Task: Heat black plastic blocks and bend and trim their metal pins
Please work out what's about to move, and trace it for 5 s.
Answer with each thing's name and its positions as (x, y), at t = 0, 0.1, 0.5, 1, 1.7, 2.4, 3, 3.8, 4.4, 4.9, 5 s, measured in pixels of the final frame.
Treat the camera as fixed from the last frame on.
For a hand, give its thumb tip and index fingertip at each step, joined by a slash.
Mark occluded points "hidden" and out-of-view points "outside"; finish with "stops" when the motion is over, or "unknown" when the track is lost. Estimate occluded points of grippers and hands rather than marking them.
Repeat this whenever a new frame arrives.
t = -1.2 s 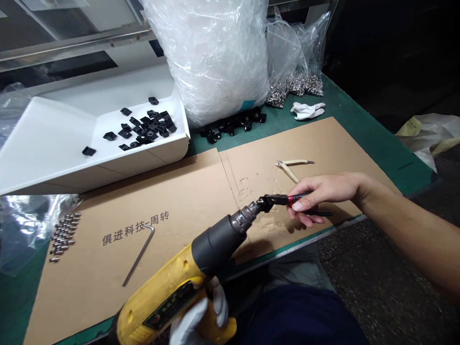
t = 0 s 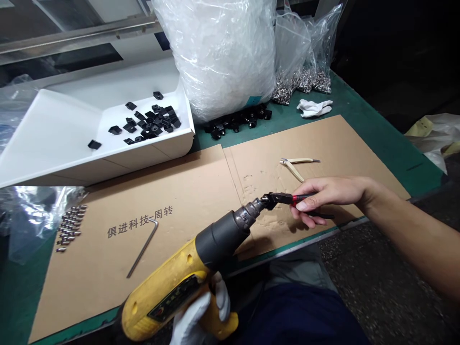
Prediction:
red and black pliers: (293, 200) (293, 200) (293, 201) (292, 202) (291, 203) (285, 207) (284, 211) (282, 213) (287, 209) (307, 215) (306, 215)
black plastic block: (270, 201) (269, 201) (269, 201) (269, 201) (269, 200) (264, 197) (266, 196) (266, 195) (269, 196) (285, 213) (285, 215)
left hand: (207, 292)/(218, 283) (207, 292)/(218, 284) (207, 295)/(218, 285) (208, 293)/(218, 284) (206, 293)/(218, 283) (207, 293)/(217, 285) (205, 296)/(217, 285) (204, 297)/(217, 285) (202, 299)/(216, 285) (200, 304)/(215, 294) (201, 303)/(218, 293)
right hand: (301, 211)/(299, 221) (300, 211)/(299, 220) (300, 211)/(298, 221) (299, 213)/(297, 222) (297, 215)/(295, 222) (281, 219)/(289, 226) (279, 222)/(281, 222) (276, 220)/(275, 214) (282, 220)/(281, 217) (314, 218)/(310, 240) (315, 217)/(310, 241)

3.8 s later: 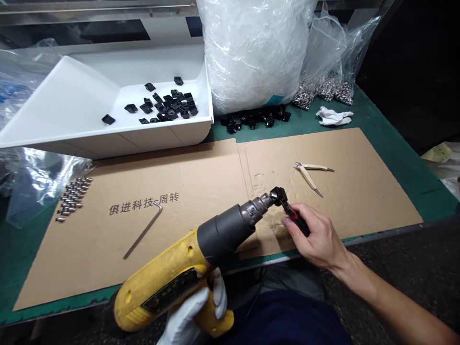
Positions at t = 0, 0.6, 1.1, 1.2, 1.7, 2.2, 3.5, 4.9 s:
yellow heat gun: (185, 263) (185, 263) (188, 265) (188, 265) (189, 266) (189, 267) (191, 266) (373, 128)
red and black pliers: (293, 216) (300, 212) (322, 222) (322, 222) (323, 225) hidden (321, 226) hidden
black plastic block: (278, 196) (281, 197) (298, 217) (298, 219) (300, 223) hidden (298, 227) hidden
small metal pin: hidden hidden (297, 211) (297, 213) (297, 218) hidden (294, 222) hidden
left hand: (203, 290)/(216, 280) (201, 292)/(215, 280) (198, 296)/(214, 289) (199, 296)/(216, 288) (199, 296)/(217, 290) (199, 298)/(219, 291) (201, 294)/(219, 291) (413, 125)/(413, 138)
right hand: (286, 223)/(285, 216) (293, 223)/(291, 220) (331, 226)/(322, 248) (333, 225)/(323, 249) (332, 224)/(328, 253) unknown

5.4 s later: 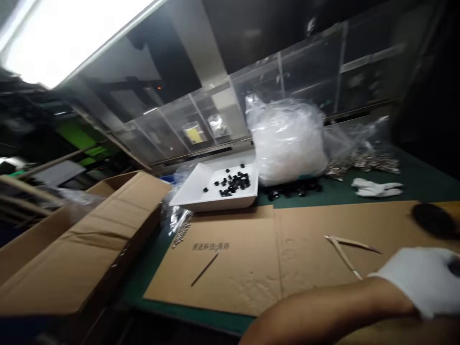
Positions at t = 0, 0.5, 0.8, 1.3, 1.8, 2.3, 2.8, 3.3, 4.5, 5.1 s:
yellow heat gun: (423, 206) (419, 217) (415, 226) stops
red and black pliers: hidden (282, 281) (270, 282) (288, 295) (295, 309) (297, 318) (297, 326) (292, 332) (310, 332) (315, 326)
metal hex key: (206, 268) (209, 259) (214, 262) (235, 281) (246, 289) (258, 298) (264, 301) (264, 297) hidden (273, 294)
black plastic block: hidden (269, 262) (258, 263) (276, 276) (281, 285) (281, 293) (283, 297) (279, 296) (289, 303) (294, 303)
small metal pin: hidden hidden hidden (273, 275) (277, 285) (277, 292) (279, 296) (276, 293) hidden (285, 296)

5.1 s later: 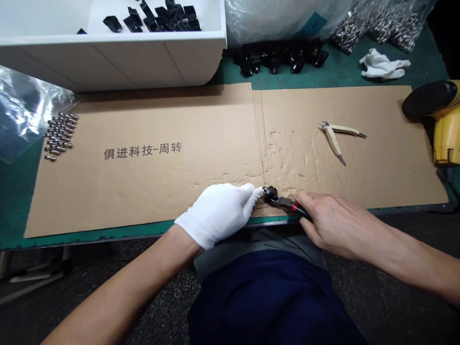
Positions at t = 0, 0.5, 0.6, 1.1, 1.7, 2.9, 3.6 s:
red and black pliers: (293, 207) (292, 207) (293, 207) (290, 207) (291, 211) (299, 201) (290, 193)
metal hex key: (257, 193) (255, 187) (255, 186) (250, 190) (250, 196) (228, 196) (218, 204)
black plastic block: (271, 195) (270, 194) (270, 194) (263, 194) (264, 197) (273, 184) (266, 177)
small metal pin: (264, 192) (263, 191) (263, 189) (257, 187) (255, 192) (237, 192) (231, 200)
left hand: (259, 195)/(249, 201) (256, 188)/(253, 208) (256, 187)/(253, 209) (247, 187)/(252, 214) (244, 198)/(245, 224) (225, 196)/(239, 226) (210, 203)/(234, 230)
right hand: (305, 218)/(298, 209) (304, 219)/(301, 216) (304, 218)/(301, 217) (301, 219)/(299, 218) (301, 223)/(300, 223) (301, 211)/(294, 211) (291, 203)/(284, 197)

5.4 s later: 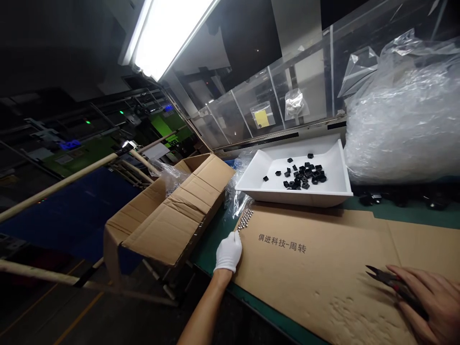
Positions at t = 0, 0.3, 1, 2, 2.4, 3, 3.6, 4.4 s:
red and black pliers: hidden hidden (397, 285) (408, 274) (409, 272) (430, 235) (401, 222) outside
metal hex key: hidden hidden (239, 234) (356, 212) (351, 189) (357, 209) (361, 210) (383, 223)
black plastic block: hidden hidden hidden hidden hidden (379, 207) (377, 208) outside
left hand: (241, 240)/(236, 238) (241, 241)/(235, 240) (244, 240)/(239, 238) (361, 218)/(358, 220) (367, 196)/(356, 193) (368, 216)/(364, 217) (360, 216)/(365, 219) (380, 228)/(379, 232)

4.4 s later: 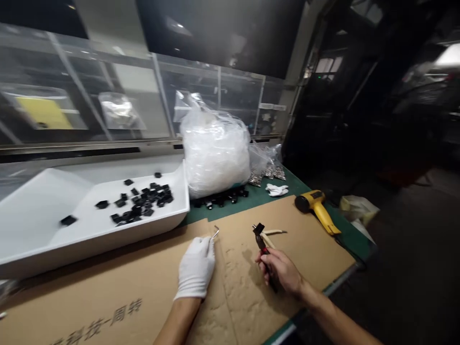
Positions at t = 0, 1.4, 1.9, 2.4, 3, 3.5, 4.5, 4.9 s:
yellow heat gun: (311, 200) (303, 189) (268, 219) (214, 265) (220, 263) stops
red and black pliers: (264, 251) (383, 264) (318, 263) (303, 272) stops
metal hex key: (214, 235) hidden hidden (219, 243) stops
black plastic block: (258, 229) (395, 246) (315, 238) (296, 248) stops
left hand: (211, 241)/(212, 244) (317, 209)/(314, 213) unknown
right hand: (262, 255)/(257, 260) (382, 269)/(364, 266) (320, 274)/(308, 271) (302, 284)/(292, 280) (305, 281)/(296, 278) stops

